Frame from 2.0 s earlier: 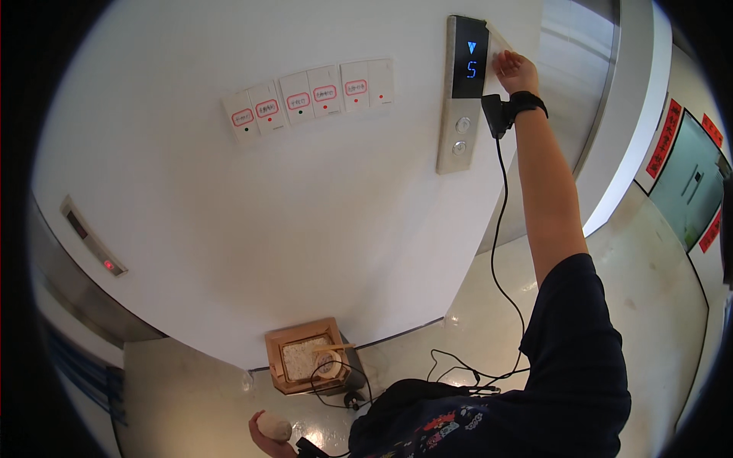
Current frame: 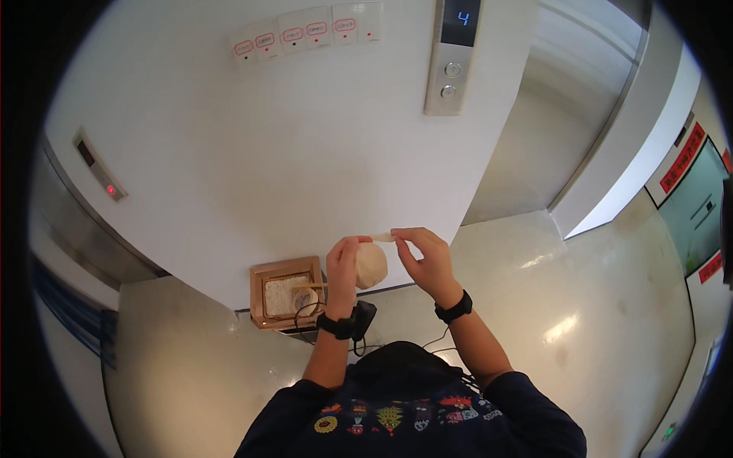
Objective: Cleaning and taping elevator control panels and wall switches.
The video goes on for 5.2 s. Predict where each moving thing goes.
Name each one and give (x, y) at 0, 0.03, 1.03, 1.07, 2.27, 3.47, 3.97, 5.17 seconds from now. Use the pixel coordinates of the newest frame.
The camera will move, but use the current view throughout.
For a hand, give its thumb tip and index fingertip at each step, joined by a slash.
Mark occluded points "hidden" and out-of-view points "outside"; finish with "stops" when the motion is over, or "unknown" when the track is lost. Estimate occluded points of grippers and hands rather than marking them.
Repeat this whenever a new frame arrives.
ball of crumpled masking tape: (369, 264) (369, 265) (364, 272) (365, 271) (360, 271) (352, 272) (359, 274) (366, 266)
strip of masking tape: (381, 238) (380, 240) (376, 250) (377, 250) (371, 243) (386, 253) (390, 259) (392, 251)
left hand: (353, 237)/(368, 240) (351, 237)/(367, 240) (365, 252)/(364, 245) (366, 253)/(365, 246) (361, 254)/(361, 247) (358, 265)/(355, 252) (352, 268)/(352, 256) (364, 262)/(359, 252)
right hand: (400, 239)/(399, 232) (397, 241)/(396, 234) (383, 264)/(375, 236) (386, 264)/(377, 232) (386, 244)/(385, 231) (411, 232)/(409, 238) (406, 246)/(399, 251) (403, 234)/(399, 238)

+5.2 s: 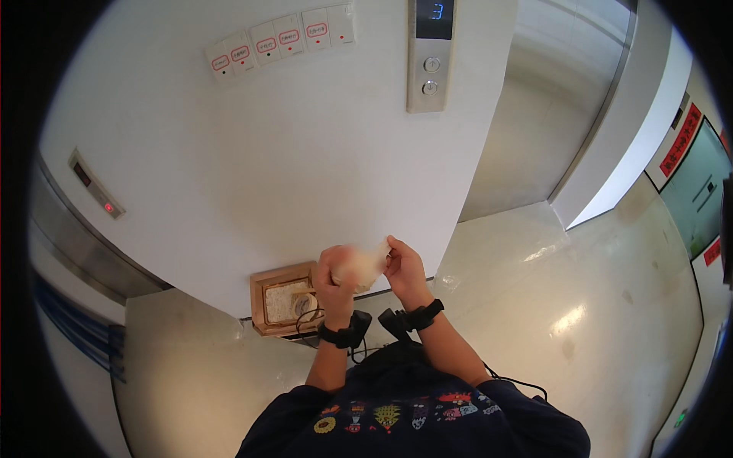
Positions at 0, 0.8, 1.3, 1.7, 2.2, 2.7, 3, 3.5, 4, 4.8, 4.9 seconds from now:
ball of crumpled masking tape: (354, 270) (345, 270) (354, 273) (358, 270) (355, 264) (334, 275) (332, 274) (387, 257) (379, 231) (366, 189) (368, 187)
left hand: (351, 266)/(346, 257) (339, 265)/(336, 250) (348, 262)/(351, 251) (350, 272)/(349, 244) (352, 259)/(349, 238) (327, 265)/(326, 253) (315, 260)/(318, 244) (395, 248)/(386, 232) (373, 219)/(376, 209) (363, 176)/(367, 171) (366, 175)/(370, 170)
right hand: (392, 236)/(388, 240) (381, 238)/(374, 248) (391, 236)/(384, 247) (384, 242)/(376, 254) (376, 247)/(371, 248) (349, 258)/(345, 246) (344, 262)/(334, 252) (399, 244)/(396, 237) (439, 198)/(433, 193) (420, 126)/(423, 123) (415, 123)/(419, 116)

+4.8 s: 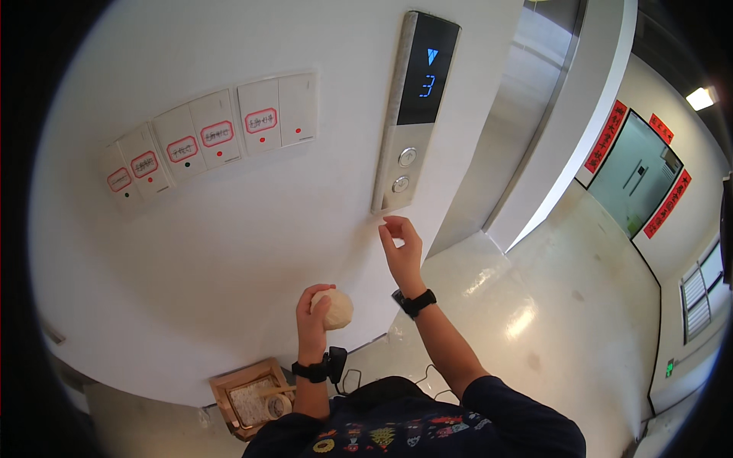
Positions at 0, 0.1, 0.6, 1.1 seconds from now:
left hand: (326, 295)/(328, 285) (330, 292)/(332, 283) (340, 285)/(342, 276) (334, 292)/(336, 284)

